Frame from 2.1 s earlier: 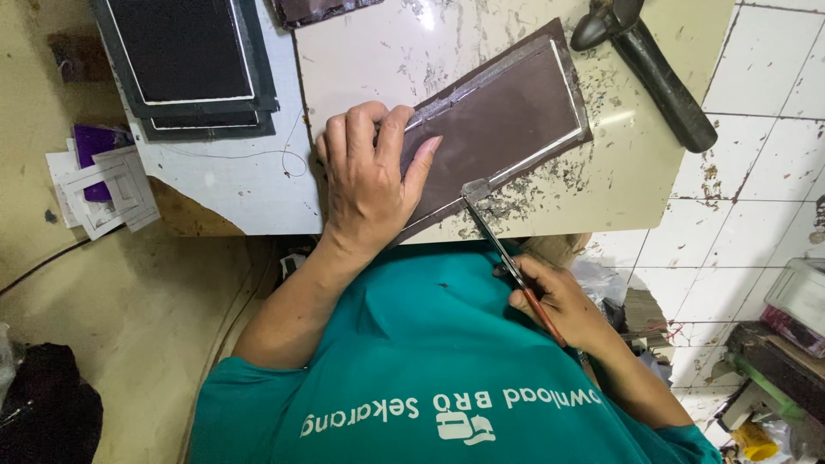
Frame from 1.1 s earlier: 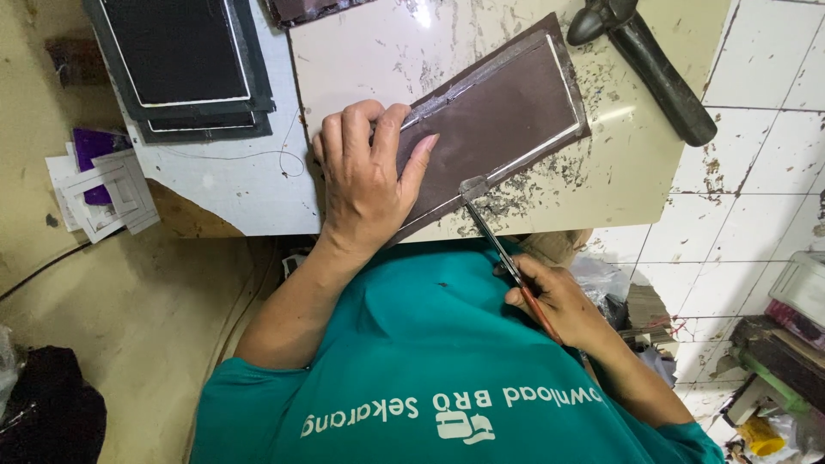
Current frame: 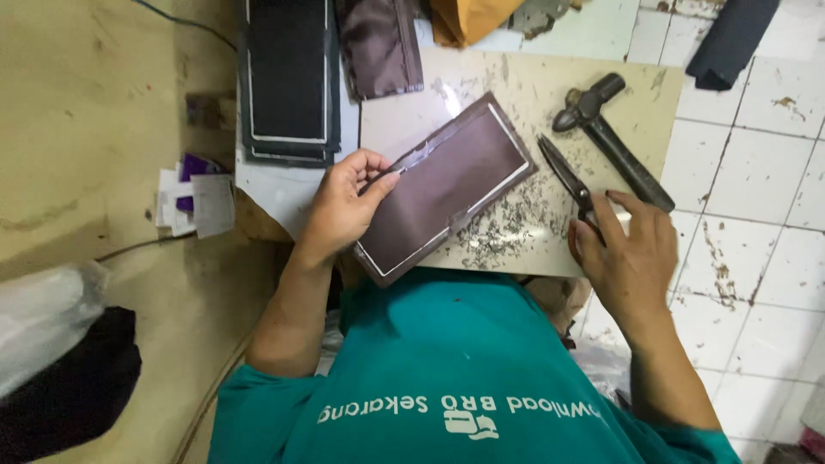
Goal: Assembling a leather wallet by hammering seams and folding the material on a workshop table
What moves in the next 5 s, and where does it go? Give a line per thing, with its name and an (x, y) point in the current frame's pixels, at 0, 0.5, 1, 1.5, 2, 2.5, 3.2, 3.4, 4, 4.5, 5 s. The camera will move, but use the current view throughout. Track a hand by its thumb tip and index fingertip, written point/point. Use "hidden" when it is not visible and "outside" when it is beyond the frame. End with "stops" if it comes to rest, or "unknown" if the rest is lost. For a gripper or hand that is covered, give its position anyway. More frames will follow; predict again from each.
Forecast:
brown leather wallet panel with white outline: (428, 193) (445, 189) (444, 180) (448, 176) stops
left hand: (397, 177)/(395, 171) (416, 199)/(410, 175) (456, 222)/(449, 218) (458, 216)/(448, 218) (457, 216)/(448, 218) (456, 214)/(446, 218) (448, 218)/(441, 221) stops
right hand: (578, 218)/(594, 195) (474, 219)/(472, 217) (468, 208)/(472, 211) (482, 242)/(474, 219) (468, 246)/(467, 215) (463, 254)/(463, 218) (460, 259)/(460, 222) (457, 262)/(460, 223) (456, 263)/(456, 225) (462, 260)/(462, 220) (458, 259)/(461, 219)

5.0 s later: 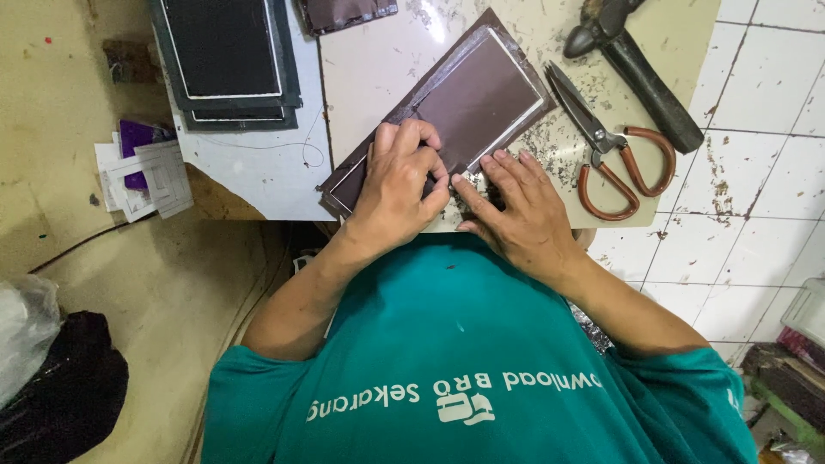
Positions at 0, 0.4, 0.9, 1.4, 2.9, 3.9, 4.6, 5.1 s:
brown leather wallet panel with white outline: (440, 126) (437, 131) (436, 136) (436, 136) (437, 136) (439, 146) (447, 160) (447, 160)
dark ball-peen hammer: (638, 75) (638, 75) (631, 66) (498, 185) (484, 191) (654, 57) (660, 77) (660, 77)
brown card-slot wallet insert: (349, 13) (349, 13) (349, 13) (349, 13) (349, 13) (349, 13) (349, 13) outside
left hand: (443, 182)/(435, 183) (452, 184)/(437, 176) (449, 186)/(433, 174) (439, 180)/(434, 176) (423, 175)/(431, 163) (437, 142)/(425, 107) (390, 92)/(345, 68) outside
right hand: (456, 225)/(456, 181) (466, 219)/(464, 171) (624, 73)/(631, 44) (502, 203)/(497, 171) (492, 209)/(484, 174) (634, 65)/(659, 28) (578, 104)/(587, 74) (567, 108)/(585, 74)

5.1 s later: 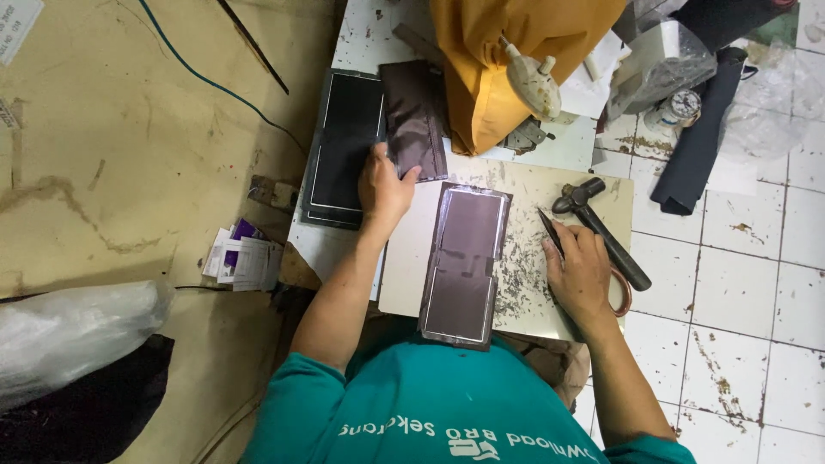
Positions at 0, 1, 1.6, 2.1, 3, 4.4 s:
brown leather wallet panel with white outline: (464, 264) (468, 264) (464, 298) (465, 318) stops
brown card-slot wallet insert: (414, 121) (547, 260) (531, 286) (470, 298) (477, 284) (470, 288)
left hand: (416, 170)/(387, 149) (420, 339)/(449, 286) (443, 343)/(457, 326) (441, 276)/(436, 277) (452, 266)/(443, 275) (446, 264)/(438, 276)
right hand: (544, 243)/(554, 224) (554, 243)/(571, 220) (536, 275)/(539, 246) (484, 294)/(475, 277) (489, 277)/(491, 248) (487, 283)/(488, 248)

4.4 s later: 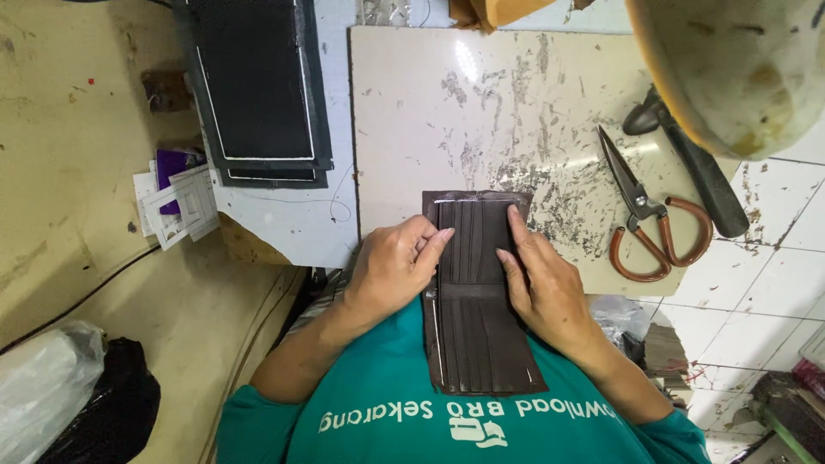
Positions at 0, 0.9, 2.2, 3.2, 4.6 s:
brown leather wallet panel with white outline: (477, 291) (477, 290) (481, 296) (478, 291) (465, 266)
dark ball-peen hammer: (693, 157) (693, 157) (693, 157) (693, 157) (687, 134)
brown card-slot wallet insert: (478, 293) (477, 290) (482, 300) (479, 296) (467, 264)
left hand: (445, 234)/(435, 250) (445, 234)/(442, 210) (501, 285)/(503, 230) (495, 279)/(504, 230) (467, 257)/(485, 227)
right hand: (503, 256)/(507, 207) (505, 252)/(508, 203) (543, 276)/(534, 249) (528, 312)/(511, 289) (661, 148)/(700, 119)

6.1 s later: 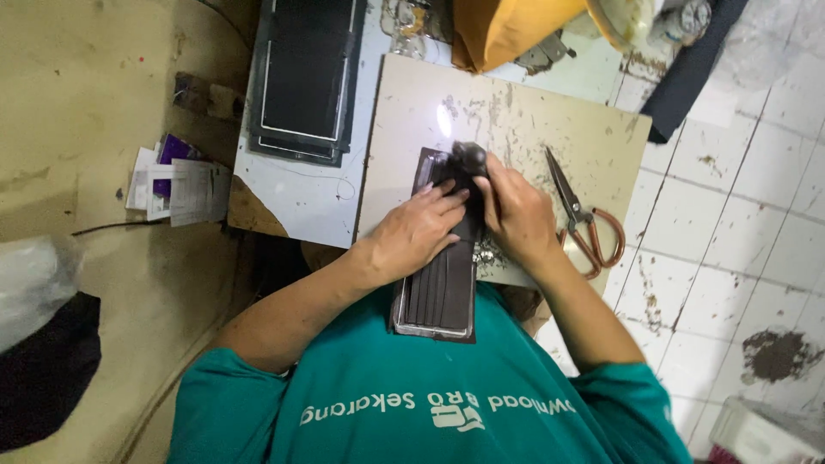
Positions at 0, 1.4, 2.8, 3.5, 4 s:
dark ball-peen hammer: (483, 178) (525, 215) (530, 180) (619, 148) (620, 144)
right hand: (479, 183)/(482, 154) (515, 227)/(518, 204) (519, 188)/(521, 158) (582, 141)/(602, 118) (593, 126)/(608, 113)

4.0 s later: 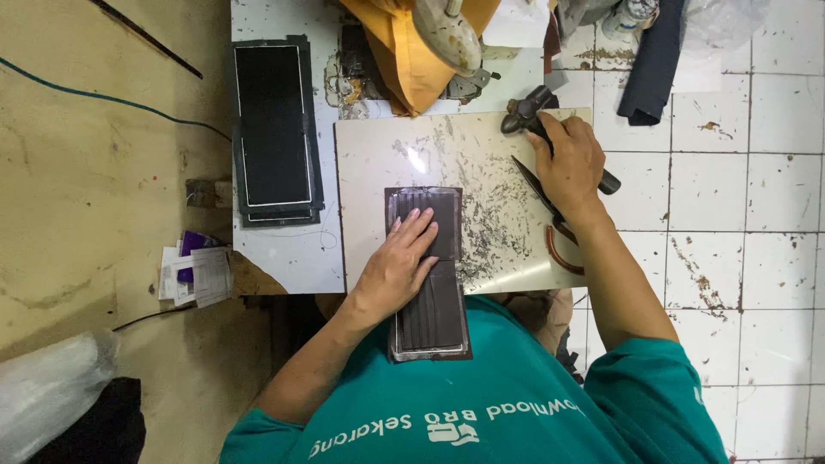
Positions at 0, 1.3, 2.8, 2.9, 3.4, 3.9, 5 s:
brown leather wallet panel with white outline: (427, 273) (394, 276) (410, 232) (411, 231) (410, 232) (405, 231) (406, 216)
brown card-slot wallet insert: (428, 273) (398, 270) (409, 236) (410, 236) (408, 238) (405, 236) (416, 265)
left hand: (435, 259)/(438, 227) (394, 306)/(370, 291) (407, 193)/(411, 157) (407, 191)/(411, 155) (413, 187)/(419, 151) (412, 197)/(422, 170) (398, 304)/(407, 291)
right hand: (530, 130)/(541, 116) (391, 218)/(394, 193) (456, 189)/(453, 188) (488, 220)/(481, 217) (557, 219)/(574, 205) (536, 188)/(546, 203) (426, 232)/(419, 225)

